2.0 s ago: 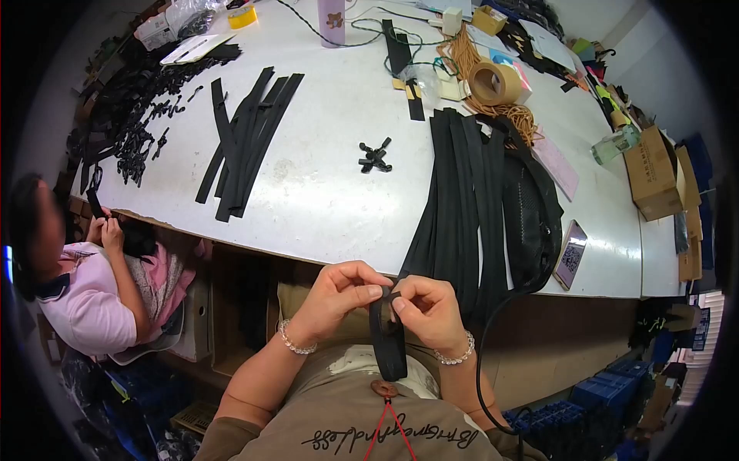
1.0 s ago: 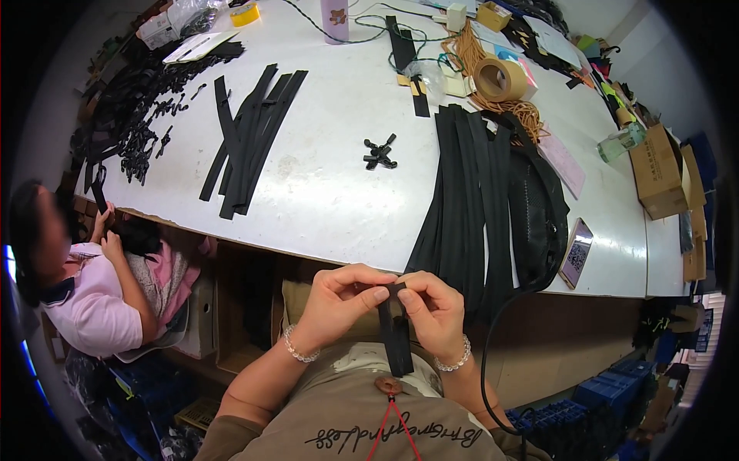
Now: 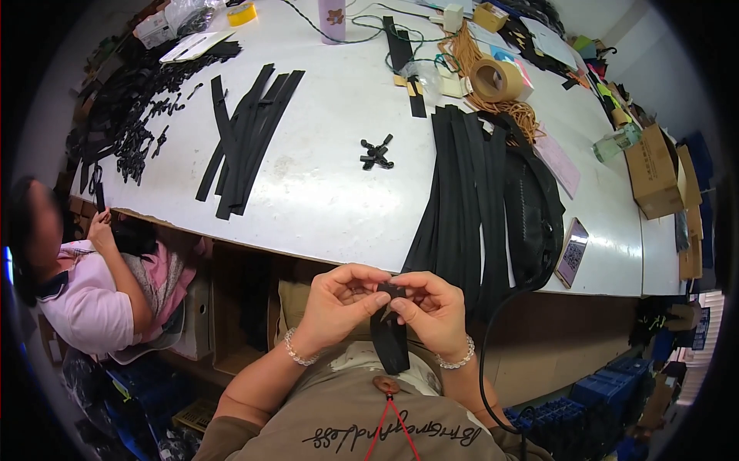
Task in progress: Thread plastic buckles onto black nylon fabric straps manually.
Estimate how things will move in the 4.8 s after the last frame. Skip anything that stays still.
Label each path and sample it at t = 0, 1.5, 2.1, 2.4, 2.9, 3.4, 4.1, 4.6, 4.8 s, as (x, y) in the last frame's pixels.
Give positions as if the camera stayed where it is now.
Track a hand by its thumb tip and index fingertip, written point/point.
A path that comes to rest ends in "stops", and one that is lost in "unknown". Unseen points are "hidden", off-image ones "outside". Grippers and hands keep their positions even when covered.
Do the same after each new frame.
black nylon strap: (389, 335) (395, 335) (394, 338) (392, 338) (406, 332) (410, 352) (400, 345) stops
small black plastic buckle: (391, 289) (400, 285) (400, 290) (400, 294) (426, 284) (421, 298) (412, 303) stops
left hand: (385, 302)/(387, 279) (397, 299)/(402, 279) (389, 301)/(389, 293) (387, 303)/(389, 294) outside (400, 373)/(409, 347) (402, 314)/(402, 306) stops
right hand: (397, 303)/(396, 281) (409, 284)/(406, 277) (405, 296)/(406, 285) (402, 301)/(405, 290) (425, 288)/(425, 278) (420, 304)/(423, 292) (418, 306)/(415, 293) stops

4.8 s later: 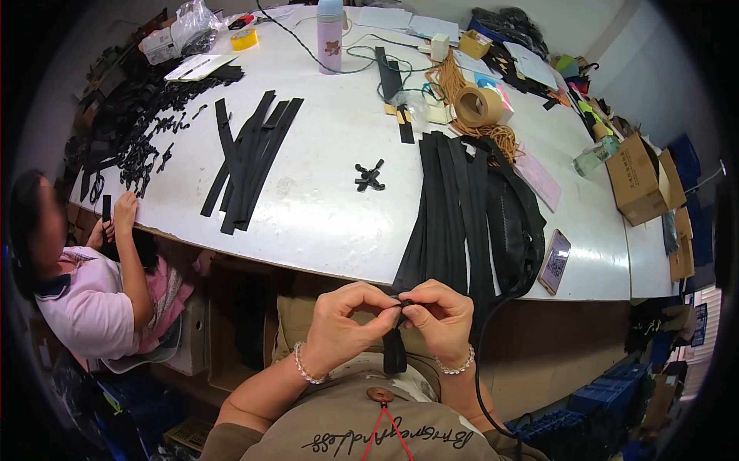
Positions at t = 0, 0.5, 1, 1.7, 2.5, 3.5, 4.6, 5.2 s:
left hand: (392, 314)/(391, 308) (396, 310)/(391, 305) (393, 311)/(388, 307) (393, 312)/(389, 310) (396, 309)/(395, 299) (397, 304)/(398, 296) (394, 298)/(399, 286) (395, 296)/(401, 281)
right hand: (407, 308)/(406, 297) (411, 304)/(405, 294) (408, 305)/(405, 293) (406, 305)/(403, 294) (405, 303)/(401, 293) (406, 301)/(407, 290) (402, 299)/(402, 282) (405, 294)/(403, 283)

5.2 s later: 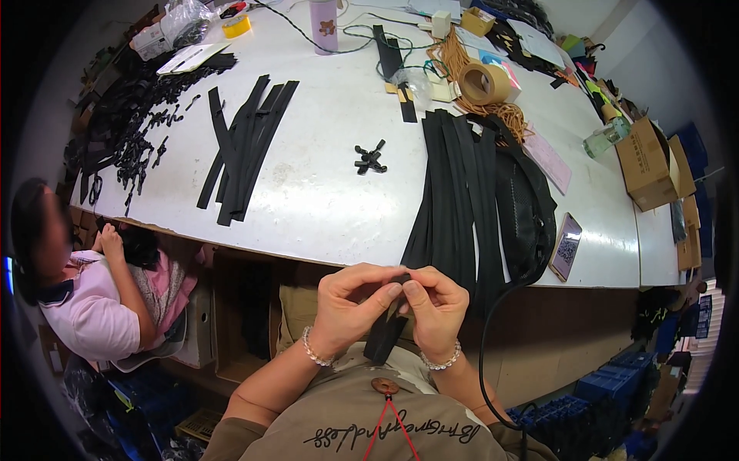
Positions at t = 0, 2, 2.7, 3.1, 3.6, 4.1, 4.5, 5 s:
black nylon strap: (386, 328) (368, 325) (372, 321) (378, 323) (370, 324) (374, 328) (377, 324) (382, 318)
left hand: (398, 288)/(404, 272) (379, 297)/(384, 290) (377, 293)/(383, 282) (381, 306)/(387, 296) (374, 299)/(379, 291) (378, 308)/(385, 301) (385, 311)/(380, 297) (381, 313)/(377, 304)
right hand: (409, 285)/(407, 274) (392, 299)/(399, 303) (394, 299)/(394, 300) (398, 302)/(400, 305) (392, 303)/(396, 310) (399, 307)/(402, 314) (398, 303)/(399, 302) (399, 307)/(398, 304)

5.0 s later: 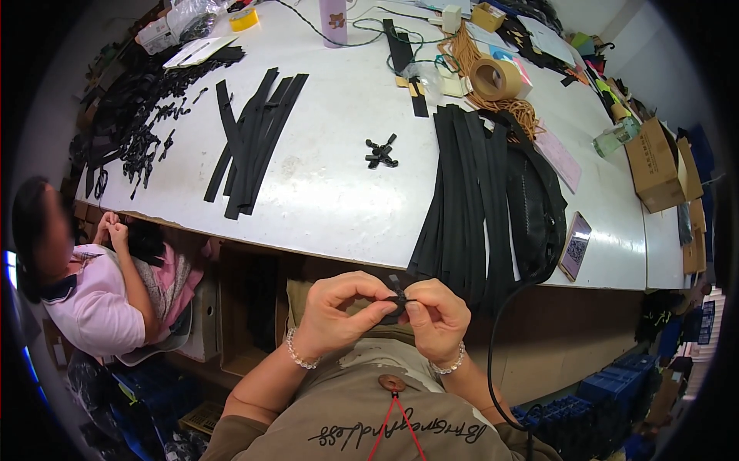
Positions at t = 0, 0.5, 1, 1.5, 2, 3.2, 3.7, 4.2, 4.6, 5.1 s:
black nylon strap: (391, 315) (388, 300) (386, 316) (389, 314) (391, 318) (383, 319) (376, 311) (377, 300) (380, 324) (376, 312)
small black plastic buckle: (401, 300) (397, 295) (397, 291) (398, 287) (399, 287) (389, 288) (392, 288) (394, 293) (397, 295) (395, 305)
left hand: (391, 309)/(387, 300) (388, 309)/(383, 302) (387, 304)/(386, 298) (394, 301)/(387, 295) (394, 300)/(390, 291) (388, 305)/(375, 273) (378, 291)/(367, 247) (379, 290)/(378, 271) (383, 307)/(367, 285) (385, 316)/(370, 290)
right hand: (409, 304)/(408, 300) (398, 302)/(402, 288) (402, 299)/(399, 289) (402, 295)/(405, 282) (405, 293)/(404, 282) (396, 300)/(401, 285) (394, 301)/(395, 298) (398, 298)/(398, 300) (401, 303)/(400, 283) (395, 313)/(400, 298)

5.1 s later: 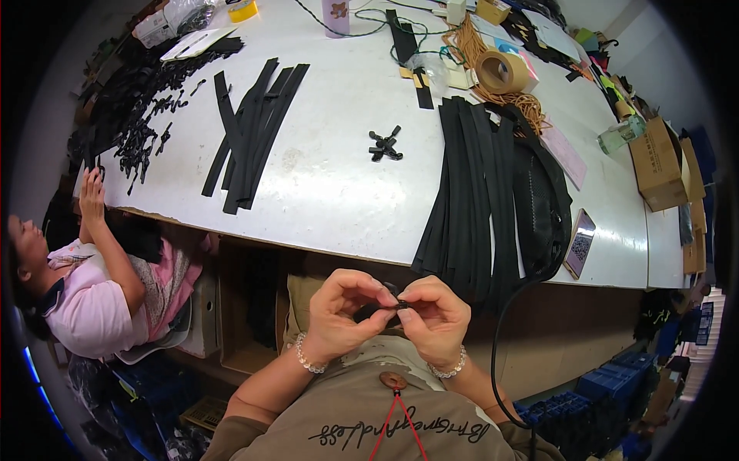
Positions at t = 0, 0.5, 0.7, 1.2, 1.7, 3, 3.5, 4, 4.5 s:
small black plastic buckle: (401, 304) (402, 317) hidden hidden hidden hidden (398, 302) (391, 314) (383, 278)
left hand: (390, 315)/(375, 288) (391, 321)/(384, 297) (388, 311)/(396, 299) (379, 286)/(383, 269) (379, 300)/(382, 292) (380, 305)/(385, 297) (387, 313)/(390, 302) (382, 322)/(379, 310) (374, 279)/(376, 283)
right hand: (400, 312)/(406, 297) (400, 320)/(410, 306) (397, 307)/(405, 297) (397, 290)/(395, 291) (392, 302)/(399, 311) (397, 309)/(401, 315) (401, 307)/(403, 310) (400, 317)/(402, 311) (393, 281)/(390, 284)

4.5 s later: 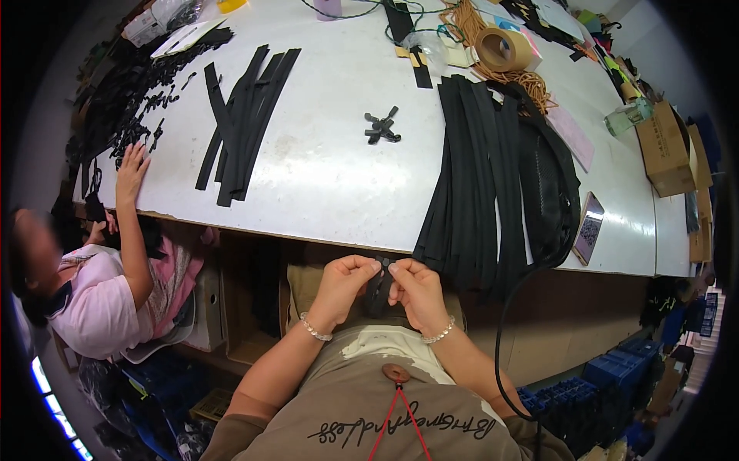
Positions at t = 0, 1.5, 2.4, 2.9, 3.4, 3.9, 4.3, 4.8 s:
black nylon strap: (379, 290) (383, 284) (395, 273) (404, 265) (419, 268) (403, 273) (401, 280) (403, 306)
left hand: (375, 267)/(377, 270) (378, 279)/(377, 272) (379, 279)/(383, 270) (415, 219)/(412, 220) (425, 209)/(422, 212) (415, 211)/(407, 230) (412, 215)/(408, 233) (409, 253)/(409, 261)
right hand: (395, 269)/(392, 272) (395, 281)/(396, 274) (390, 280)/(387, 282) (413, 242)/(402, 235) (420, 227)/(407, 229) (413, 233)/(398, 237) (406, 251)/(402, 250) (416, 262)/(407, 256)

